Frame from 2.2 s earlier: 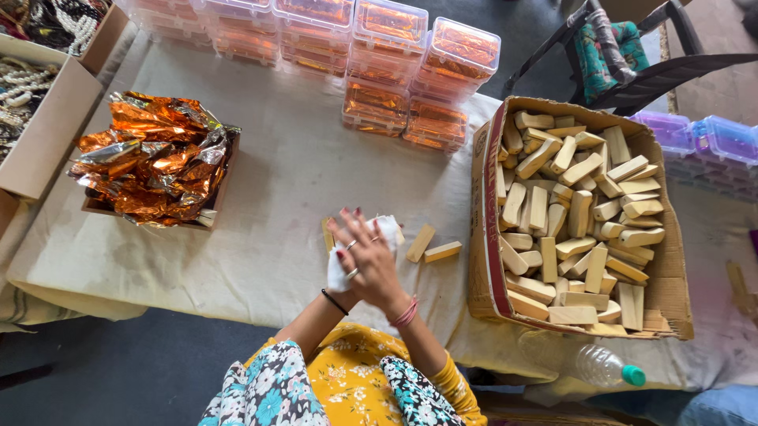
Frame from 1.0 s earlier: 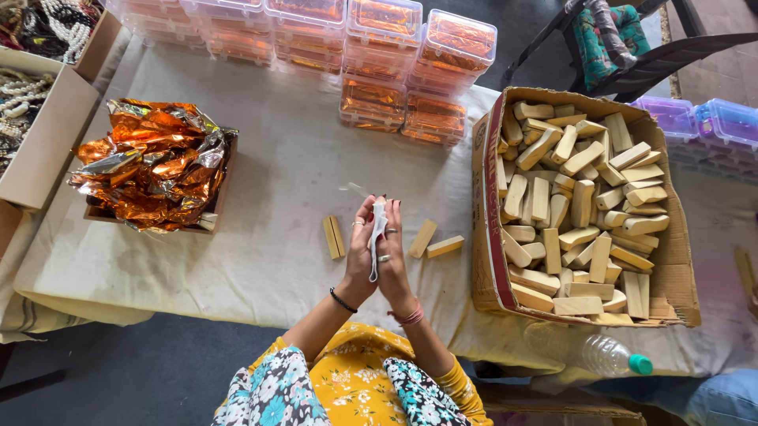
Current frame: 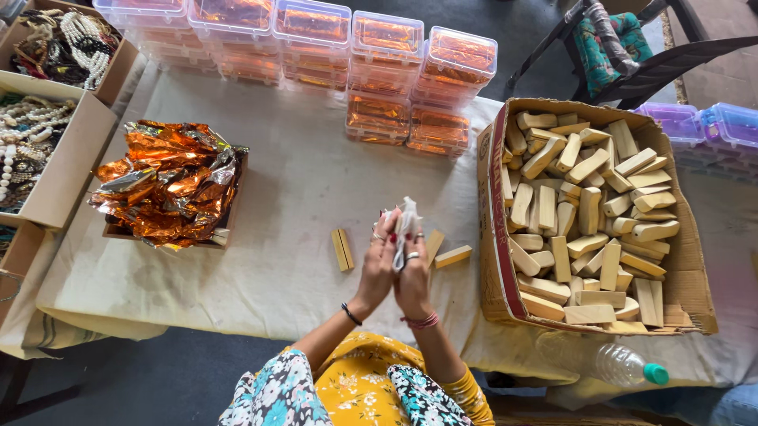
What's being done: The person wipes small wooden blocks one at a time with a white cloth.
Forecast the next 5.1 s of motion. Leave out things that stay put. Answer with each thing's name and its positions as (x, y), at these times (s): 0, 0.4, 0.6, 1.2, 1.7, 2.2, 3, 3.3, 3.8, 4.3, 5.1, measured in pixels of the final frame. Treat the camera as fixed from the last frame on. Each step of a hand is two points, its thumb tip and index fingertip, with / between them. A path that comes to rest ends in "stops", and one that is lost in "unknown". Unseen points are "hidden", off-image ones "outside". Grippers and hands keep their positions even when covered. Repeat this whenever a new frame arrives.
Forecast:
small wooden block: hidden hidden hidden (400, 224) hidden hidden (408, 241) (397, 233) (403, 233) (402, 244) (394, 224)
left hand: (391, 237)/(394, 212) (388, 235)/(394, 212) (401, 254)/(407, 227) (385, 235)/(394, 210) (400, 249)/(405, 221) (394, 248)/(396, 224) (403, 249)/(404, 223) (403, 245)/(393, 213) (401, 249)/(400, 219) (392, 249)/(398, 222) (389, 235)/(390, 205)
right hand: (409, 238)/(405, 215) (406, 239)/(392, 225) (422, 233)/(394, 224) (403, 242)/(391, 227) (421, 236)/(400, 223) (410, 238)/(393, 225) (418, 240)/(400, 224) (414, 243)/(395, 228) (411, 245)/(394, 226) (416, 240)/(398, 228) (406, 246)/(393, 234)

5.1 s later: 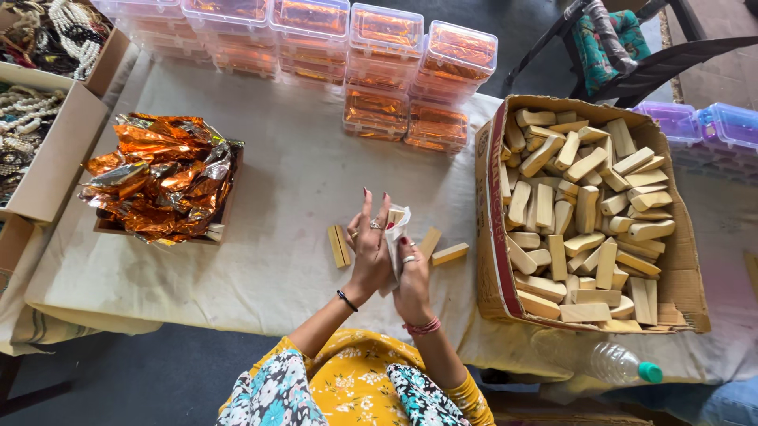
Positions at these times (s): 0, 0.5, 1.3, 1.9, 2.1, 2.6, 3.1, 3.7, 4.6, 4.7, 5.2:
white cloth: (396, 240) (404, 222) (405, 244) (412, 229) (401, 244) (406, 234) (413, 219) (408, 226) (401, 228) (394, 236) (401, 237)
small wooden block: (393, 220) (395, 222) (397, 226) (405, 246) (399, 220) (398, 222) (414, 246) (408, 251) hidden hidden hidden
left hand: (389, 231)/(390, 202) (394, 238)/(403, 216) (401, 240)/(397, 211) (412, 255)/(402, 225) (395, 239)/(396, 214) (400, 242)/(401, 216) (415, 260)/(412, 228) (411, 257)/(406, 226) (402, 243)/(392, 209) (400, 236)/(387, 203) (394, 238)/(401, 219)
right hand: (406, 243)/(392, 230) (416, 236)/(397, 224) (407, 242)/(391, 226) (418, 242)/(400, 227) (416, 241)/(396, 231) (414, 238)/(394, 231) (431, 229)/(400, 221) (423, 238)/(401, 230) (419, 231)/(397, 227) (412, 235)/(397, 227) (416, 240)/(395, 229)

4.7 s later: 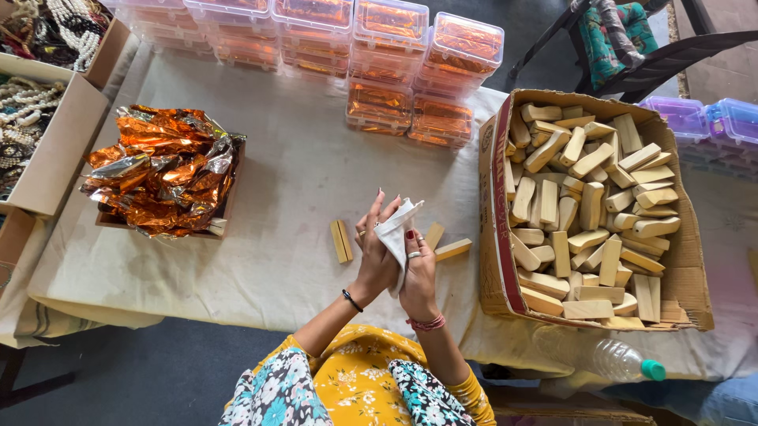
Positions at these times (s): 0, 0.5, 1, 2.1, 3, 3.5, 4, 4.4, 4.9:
white cloth: (397, 233) (404, 234) (434, 237) (407, 237) (396, 241) (401, 236) (399, 237) (395, 242) (414, 228)
small wooden block: hidden hidden (422, 235) hidden (398, 213) hidden hidden hidden hidden
left hand: (403, 233)/(390, 200) (397, 236)/(404, 216) (414, 250)/(417, 223) (401, 233)/(397, 209) (393, 228)/(394, 207) (402, 242)/(406, 220) (401, 235)/(392, 208) (394, 232)/(393, 206) (410, 246)/(403, 214)
right hand: (415, 233)/(400, 224) (418, 237)/(397, 226) (433, 235)/(412, 223) (421, 239)/(402, 234) (402, 246)/(392, 238) (420, 240)/(397, 232) (414, 238)/(393, 232) (409, 239)/(389, 235) (421, 234)/(402, 223)

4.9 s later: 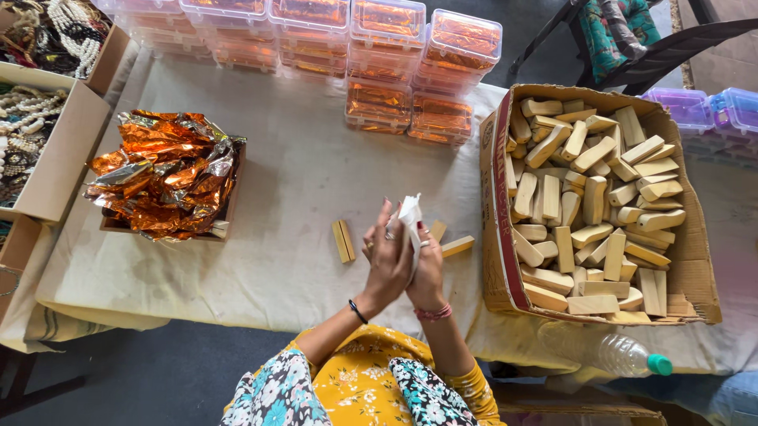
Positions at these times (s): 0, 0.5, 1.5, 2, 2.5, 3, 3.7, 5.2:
white cloth: (411, 225) (410, 223) (413, 235) (405, 228) (410, 233) (406, 232) (389, 241) (402, 273)
small wooden block: hidden hidden (402, 230) (399, 231) (397, 232) (394, 237) (381, 217) (411, 222)
left hand: (408, 242)/(399, 211) (408, 248)/(408, 221) (405, 237)/(395, 204) (401, 232)/(404, 209) (398, 231)/(400, 212) (397, 238)/(398, 221) (381, 216)/(382, 197) (406, 236)/(408, 204)
right hand: (419, 230)/(399, 220) (425, 222)/(402, 217) (411, 237)/(395, 223) (416, 235)/(410, 222) (417, 237)/(400, 224) (413, 235)/(393, 226) (393, 242)/(386, 227) (414, 234)/(395, 228)

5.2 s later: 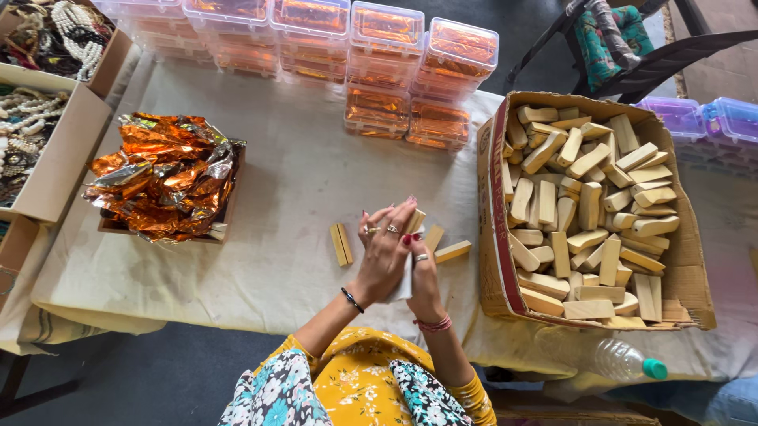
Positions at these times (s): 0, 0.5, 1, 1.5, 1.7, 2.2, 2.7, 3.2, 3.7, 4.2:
white cloth: (403, 275) (410, 236) (432, 228) (433, 235) (423, 239) (429, 239) (403, 233) (411, 236) (426, 244) (411, 233)
small wooden block: (413, 224) (406, 226) (422, 247) (426, 247) (410, 243) (414, 253) (393, 253) (361, 243) (379, 229) (397, 250)
left hand: (408, 237)/(411, 206) (403, 242)/(404, 212) (412, 251)/(398, 235) (411, 250)/(400, 258) (400, 237)/(392, 250) (402, 248)/(401, 248) (376, 235)/(366, 226) (348, 232)/(363, 231) (385, 239)/(374, 220) (405, 256)/(395, 245)
right hand: (416, 236)/(397, 230) (416, 228)/(397, 224) (454, 222)/(437, 215) (449, 221)/(435, 219) (447, 233)/(434, 223) (446, 226)/(429, 222) (418, 238)/(410, 230) (443, 235)/(423, 214) (456, 241)/(443, 223) (426, 234)/(413, 226)

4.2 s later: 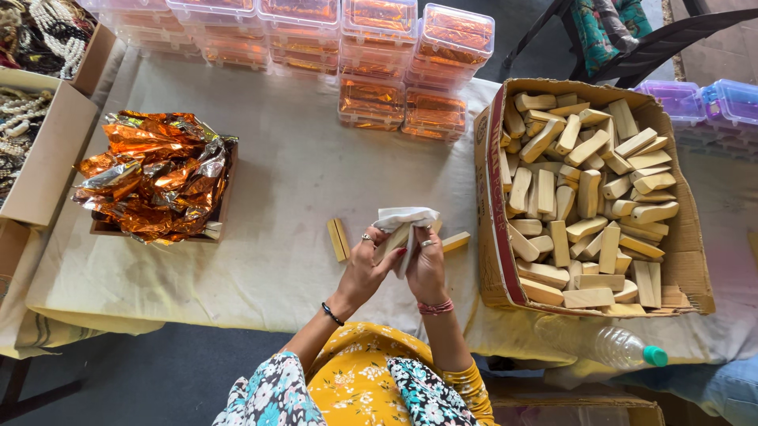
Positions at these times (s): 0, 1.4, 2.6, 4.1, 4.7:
white cloth: (406, 225) (401, 227) (407, 223) (370, 222) (388, 222)
small wooden block: (392, 244) (386, 256) (393, 253) (380, 258) (378, 222)
left hand: (401, 250)/(389, 238) (382, 238)/(389, 240) (384, 242)/(388, 248) (366, 241)/(375, 226) (370, 227)/(377, 208)
right hand: (422, 226)/(407, 218) (410, 234)/(404, 226) (419, 233)/(401, 241) (384, 235)/(383, 202) (398, 241)/(410, 212)

